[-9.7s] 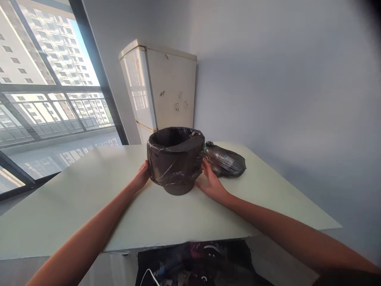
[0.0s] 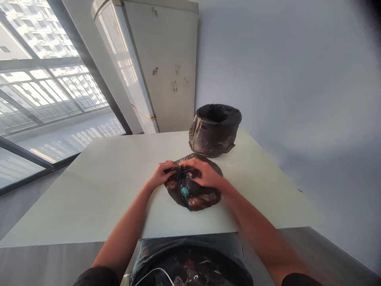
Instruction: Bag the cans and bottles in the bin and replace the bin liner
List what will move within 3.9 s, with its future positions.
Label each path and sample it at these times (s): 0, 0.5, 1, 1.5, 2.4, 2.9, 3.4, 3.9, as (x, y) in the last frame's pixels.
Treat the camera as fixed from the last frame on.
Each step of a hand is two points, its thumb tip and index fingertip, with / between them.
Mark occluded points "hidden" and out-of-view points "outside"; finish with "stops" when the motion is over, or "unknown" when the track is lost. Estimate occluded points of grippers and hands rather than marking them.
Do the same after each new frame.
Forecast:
crumpled black trash bag: (193, 184) (180, 177) (179, 178) (180, 179) (180, 173) (178, 176) stops
left hand: (177, 172)/(178, 170) (144, 156)/(145, 155) (175, 172)/(179, 172) (158, 153)/(147, 165) (180, 178)/(176, 182) (178, 174)/(179, 175) (176, 180)/(193, 177) (181, 176)/(194, 172)
right hand: (190, 175)/(181, 165) (198, 158)/(196, 162) (189, 181)/(185, 176) (193, 180)/(195, 185) (204, 165)/(194, 149) (197, 164)/(192, 163) (196, 176)/(189, 167) (195, 168)/(193, 160)

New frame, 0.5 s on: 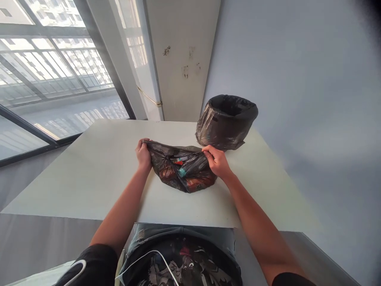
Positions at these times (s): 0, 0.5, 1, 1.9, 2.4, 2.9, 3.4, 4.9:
crumpled black trash bag: (183, 168) (182, 169) (183, 170) (183, 164) (180, 166) (183, 168) (181, 167) (175, 167)
left hand: (147, 142)/(149, 141) (178, 162)/(182, 163) (163, 141)/(150, 152) (183, 169)/(179, 173) (181, 165)/(181, 166) (178, 170)/(196, 169) (184, 167)/(198, 165) (184, 165)/(192, 162)
right hand: (204, 151)/(201, 155) (192, 173)/(188, 168) (197, 173)/(199, 178) (208, 159)/(201, 141) (202, 157)/(196, 155) (199, 169)/(193, 159) (199, 161)/(197, 153) (200, 177)/(196, 179)

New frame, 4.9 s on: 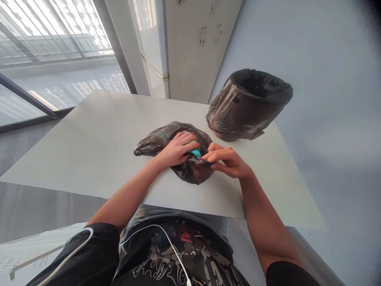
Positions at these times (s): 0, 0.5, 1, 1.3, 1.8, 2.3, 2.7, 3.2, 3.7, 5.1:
crumpled black trash bag: (182, 153) (182, 152) (184, 151) (183, 150) (182, 150) (185, 150) (189, 152) (185, 152) (188, 157) (191, 161)
clear bottle with teal cap: (194, 149) (189, 145) (141, 101) (124, 108) (128, 103) (132, 101) stops
orange soda can: hidden hidden hidden hidden hidden hidden hidden (206, 159) (191, 126) (166, 113)
orange soda can: hidden hidden hidden hidden hidden hidden hidden hidden (180, 147) (194, 153)
left hand: (192, 151)/(200, 149) (193, 149)/(198, 142) (111, 82)/(116, 82) (123, 92)/(115, 92) (142, 118)/(128, 108) (134, 110)/(118, 102) (183, 135)/(185, 136) (189, 158)/(200, 153) (182, 135)/(180, 113) (177, 133)/(177, 134)
right hand: (210, 167)/(206, 169) (207, 145)/(218, 154) (209, 145)/(219, 153) (209, 146)/(218, 154) (209, 146)/(215, 153) (206, 149)/(200, 144) (209, 151)/(203, 151) (214, 164)/(201, 155) (208, 160)/(204, 147) (206, 152)/(194, 149)

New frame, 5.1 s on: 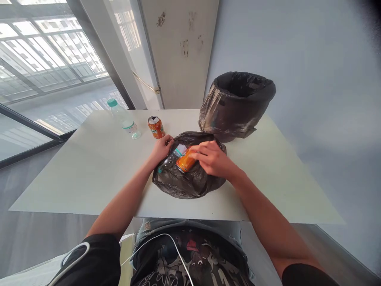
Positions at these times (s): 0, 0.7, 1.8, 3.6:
crumpled black trash bag: (189, 168) (196, 164) (197, 168) (200, 181)
clear bottle with teal cap: (173, 157) (181, 156) (162, 143) (106, 141)
orange soda can: (188, 160) (199, 152) (202, 152) (208, 157)
left hand: (173, 141)/(173, 143) (168, 154)/(187, 152) (162, 164)/(162, 130) (142, 127)/(126, 116)
right hand: (201, 157)/(190, 156) (204, 158)/(194, 149) (207, 158)/(197, 148) (219, 166)/(206, 147)

